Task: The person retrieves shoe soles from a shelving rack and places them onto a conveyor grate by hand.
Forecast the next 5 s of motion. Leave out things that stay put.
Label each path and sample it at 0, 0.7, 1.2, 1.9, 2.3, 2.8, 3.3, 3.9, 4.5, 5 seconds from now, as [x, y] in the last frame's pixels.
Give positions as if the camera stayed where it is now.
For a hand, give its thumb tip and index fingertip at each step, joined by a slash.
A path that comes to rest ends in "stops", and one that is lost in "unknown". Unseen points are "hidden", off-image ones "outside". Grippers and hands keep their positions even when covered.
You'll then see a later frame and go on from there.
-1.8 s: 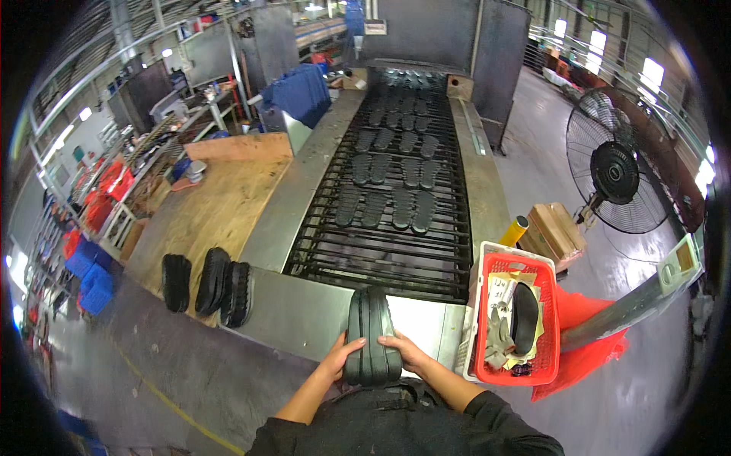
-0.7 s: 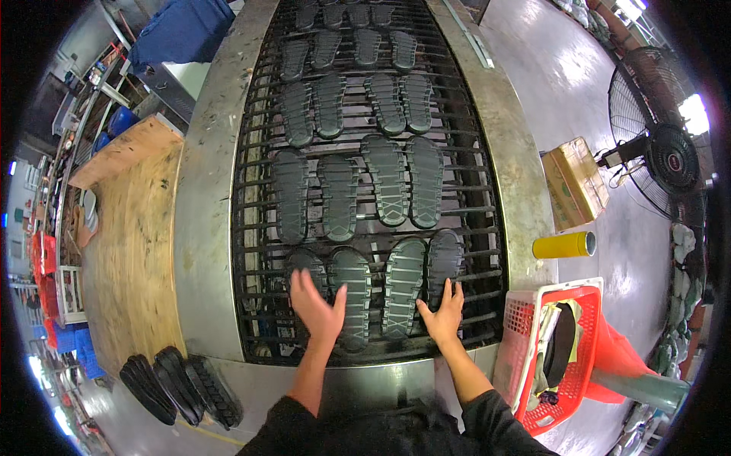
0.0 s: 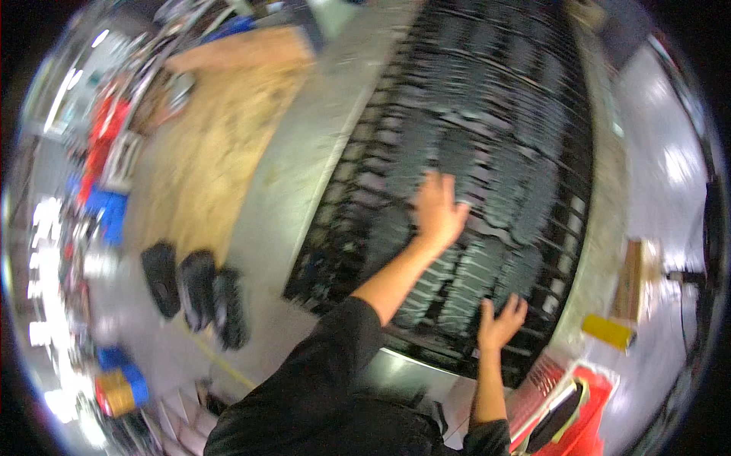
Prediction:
stack of black shoe soles: [196, 290] [210, 291] [292, 368] [318, 375] [313, 370] [322, 358] [407, 342] [372, 304] [356, 302] [356, 302]
stack of black shoe soles: [230, 308] [239, 311] [343, 352] [360, 370] [442, 394] [451, 404] [456, 374] [491, 347] [483, 355] [483, 355]
pair of black shoe soles: hidden hidden hidden hidden hidden hidden [323, 370] [323, 370] [305, 371] [323, 396]
left hand: [464, 208]/[448, 177] [209, 284]/[212, 282] [295, 372]/[286, 329] [321, 376]/[299, 336] [320, 365]/[296, 335] [323, 354]/[307, 317] [420, 334]/[391, 285] [387, 291]/[351, 256] [314, 359]/[291, 324] [342, 385]/[329, 360]
right hand: [488, 303]/[516, 296] [353, 378]/[361, 363] [339, 361]/[365, 340] [355, 373]/[385, 354] [448, 399]/[475, 385] [443, 390]/[483, 374] [444, 349]/[492, 332] [476, 319]/[514, 306] [388, 380]/[391, 376] [344, 369]/[349, 360]

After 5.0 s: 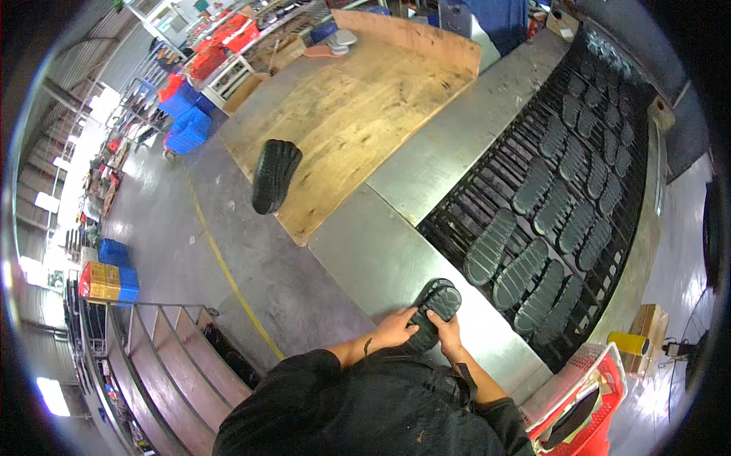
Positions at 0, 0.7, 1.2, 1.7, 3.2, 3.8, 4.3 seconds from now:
pair of black shoe soles: [432, 313] [427, 304] [423, 301] [457, 338] [496, 359] [507, 320] [524, 331]
stack of black shoe soles: [275, 176] [279, 174] [297, 173] [390, 253] [421, 274] [501, 280] [482, 253]
left hand: [419, 329]/[412, 305] [267, 192]/[268, 197] [291, 202]/[278, 183] [357, 268]/[358, 262] [398, 269]/[406, 236] [494, 294]/[476, 254] [475, 262]/[461, 223]
right hand: [431, 311]/[431, 309] [411, 321]/[451, 318] [407, 313]/[445, 318] [445, 341]/[481, 340] [476, 359]/[512, 347] [495, 311]/[532, 307] [518, 316]/[548, 316]

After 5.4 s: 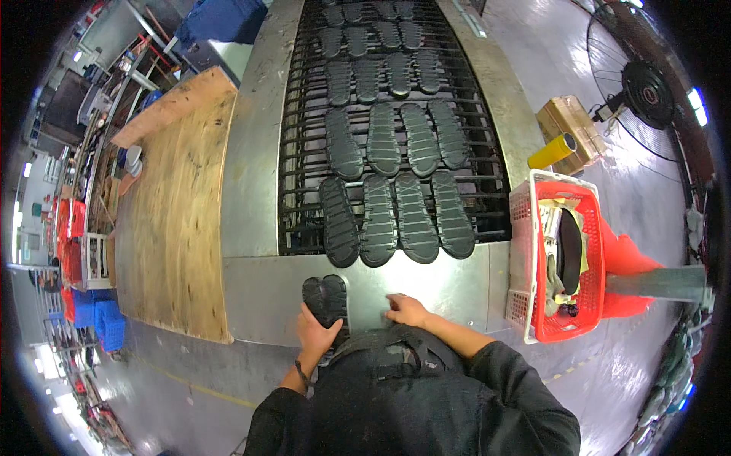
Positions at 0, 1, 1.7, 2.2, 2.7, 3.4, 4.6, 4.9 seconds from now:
pair of black shoe soles: [452, 213] [452, 213] [452, 213] [452, 213] [434, 183] [439, 170] [439, 170] hidden
stack of black shoe soles: [339, 221] [339, 221] [338, 185] [329, 178] [329, 174] [329, 174] [329, 174] hidden
black shoe sole: [335, 306] [406, 293] [480, 181] [464, 171] [468, 165] [468, 165] [468, 165] hidden
black shoe sole: [315, 306] [372, 302] [373, 293] [373, 293] [373, 293] [379, 283] [395, 264] [396, 279]
left hand: [340, 321]/[303, 303] [373, 317]/[360, 294] [354, 209]/[327, 190] [338, 203]/[317, 183] [380, 223]/[357, 195] [390, 300]/[378, 265] [330, 386]/[326, 383] [386, 414]/[384, 418]
right hand: [385, 315]/[387, 297] [395, 312]/[403, 287] [475, 209]/[492, 184] [457, 196]/[472, 174] [424, 199]/[441, 175] [419, 246]/[426, 227] [396, 252]/[412, 228] [418, 272]/[426, 253]

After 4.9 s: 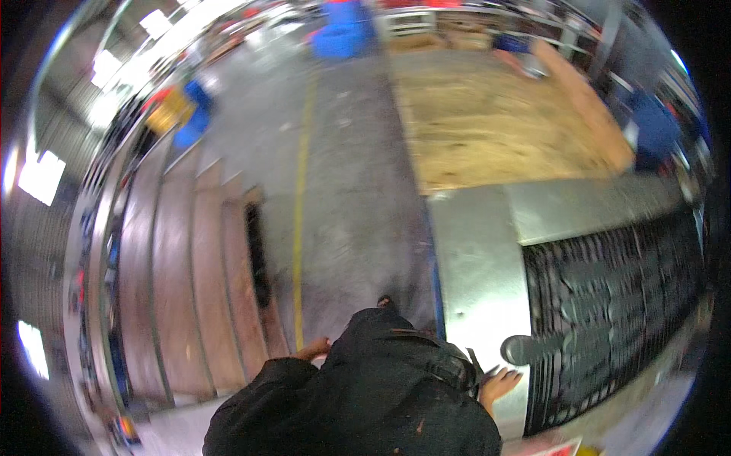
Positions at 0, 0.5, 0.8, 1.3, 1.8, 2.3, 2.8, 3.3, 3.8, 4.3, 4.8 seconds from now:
stack of black perforated soles: hidden hidden hidden hidden [274, 310] [276, 305] [280, 298] [277, 297] [325, 186] [471, 175] [466, 175]
stack of black perforated soles: hidden hidden hidden hidden hidden [271, 285] [276, 280] [283, 268] [365, 194] [515, 239] [497, 221]
left hand: [337, 348]/[328, 344] [329, 382]/[329, 381] [315, 379]/[314, 374] [287, 354]/[287, 356] [281, 324]/[279, 333] [272, 324]/[273, 325] [278, 313]/[280, 309] [295, 320]/[299, 322] [315, 225]/[322, 220] [465, 212]/[456, 197] [322, 239]/[321, 240]
right hand: [504, 366]/[517, 369] [481, 342]/[500, 343] [464, 342]/[483, 350] [401, 300]/[419, 294] [301, 255]/[308, 249] [268, 284]/[274, 279] [272, 282]/[278, 284] [298, 277]/[306, 274] [362, 236]/[375, 236] [500, 266]/[494, 266] [367, 242]/[370, 249]

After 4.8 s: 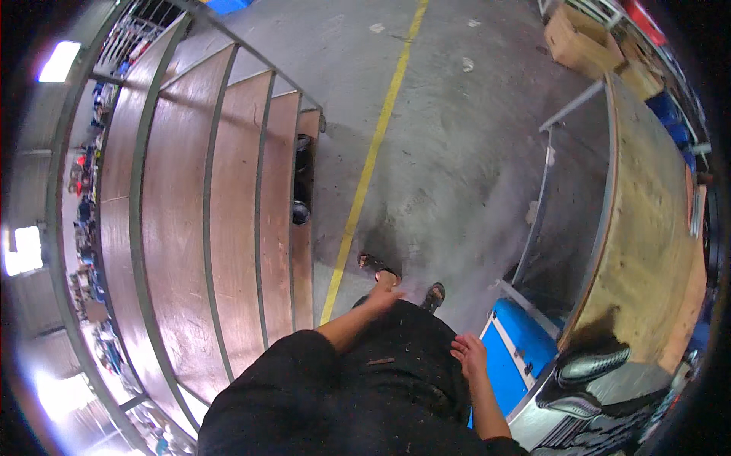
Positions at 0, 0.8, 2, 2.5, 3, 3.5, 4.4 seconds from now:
stack of black perforated soles: [300, 211] [300, 211] [476, 199] [622, 286] [623, 293] stops
stack of black perforated soles: [302, 188] [302, 188] [522, 219] [613, 328] [604, 337] stops
stack of black perforated soles: [302, 163] [302, 163] [302, 163] [302, 163] [302, 163] [302, 163] [288, 187]
stack of black perforated soles: [303, 144] [303, 144] [303, 144] [303, 144] [303, 144] [303, 144] [290, 164]
left hand: [410, 291]/[402, 275] [308, 236]/[310, 239] [442, 226]/[436, 209] [597, 283]/[596, 257] [432, 221]/[429, 223] [324, 205]/[325, 211] [277, 203]/[279, 201]
right hand: [466, 335]/[463, 334] [313, 204]/[320, 192] [480, 269]/[489, 264] [569, 317]/[568, 315] [498, 276]/[492, 275] [385, 165]/[390, 164] [283, 176]/[284, 174]

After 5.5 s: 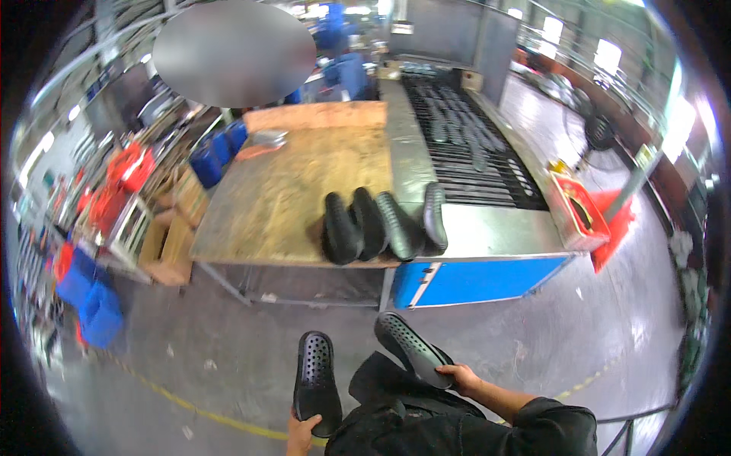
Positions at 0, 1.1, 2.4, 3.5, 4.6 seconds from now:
stack of black perforated soles: [433, 218] [464, 229] [479, 220] hidden [464, 227]
stack of black perforated soles: [316, 383] [549, 264] [478, 193] [468, 191] [468, 189]
stack of black perforated soles: [413, 350] [549, 262] [487, 180] [493, 175] [509, 171]
left hand: [321, 417]/[304, 399] [478, 269]/[465, 239] [469, 189]/[469, 192] [469, 190]/[462, 181] [482, 240]/[460, 226]
right hand: [438, 369]/[435, 371] [554, 291]/[553, 292] [485, 185]/[482, 190] [489, 184]/[495, 178] [512, 193]/[513, 185]

